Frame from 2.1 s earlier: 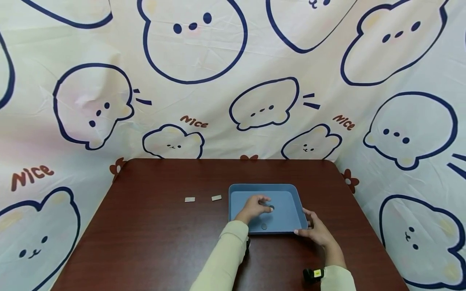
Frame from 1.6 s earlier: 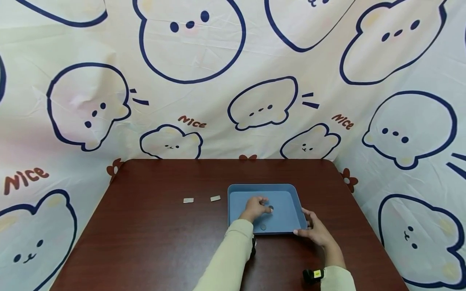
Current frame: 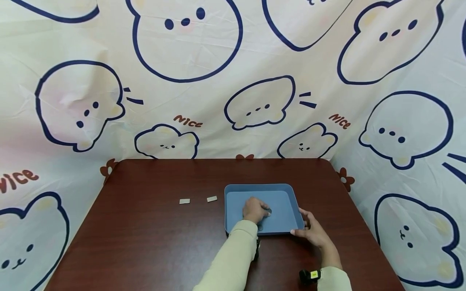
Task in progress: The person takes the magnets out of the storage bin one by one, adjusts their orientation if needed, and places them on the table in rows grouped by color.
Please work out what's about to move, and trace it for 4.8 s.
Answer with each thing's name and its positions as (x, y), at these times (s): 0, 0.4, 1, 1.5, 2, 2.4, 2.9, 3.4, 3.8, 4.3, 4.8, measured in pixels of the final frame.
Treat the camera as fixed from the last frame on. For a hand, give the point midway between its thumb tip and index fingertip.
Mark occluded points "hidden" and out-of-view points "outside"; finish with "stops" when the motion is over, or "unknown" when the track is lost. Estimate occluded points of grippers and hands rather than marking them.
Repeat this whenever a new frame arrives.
round silver magnet: (269, 211) (271, 212) (269, 216) (262, 215) (256, 215) (246, 215) (234, 218) (224, 220) (217, 224) stops
left hand: (265, 212) (266, 214) (265, 217) (258, 218) (251, 217) (242, 217) (229, 219) (220, 221) (212, 224) stops

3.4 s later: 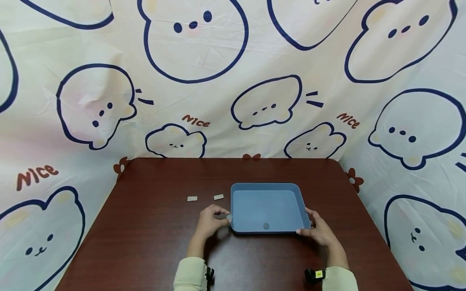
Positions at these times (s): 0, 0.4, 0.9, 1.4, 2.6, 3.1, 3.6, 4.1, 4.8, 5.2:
round silver magnet: (229, 217) (223, 221) (219, 222) (220, 222) hidden hidden hidden hidden hidden (220, 224)
left hand: (225, 218) (218, 221) (215, 223) (216, 223) (227, 216) (248, 216) (255, 217) (258, 220) (259, 222) (261, 226)

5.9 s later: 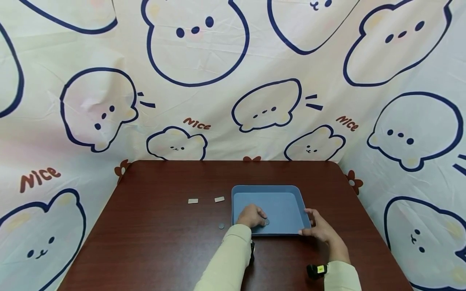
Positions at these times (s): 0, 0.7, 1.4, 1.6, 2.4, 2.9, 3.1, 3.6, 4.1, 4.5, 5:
round silver magnet: (267, 221) (267, 222) (267, 222) (267, 222) (266, 218) (263, 217) (259, 215) (250, 216) (240, 218) (229, 218) (215, 223)
left hand: (262, 222) (262, 223) (263, 223) (263, 223) (262, 219) (259, 219) (255, 217) (246, 218) (236, 219) (226, 219) (210, 224)

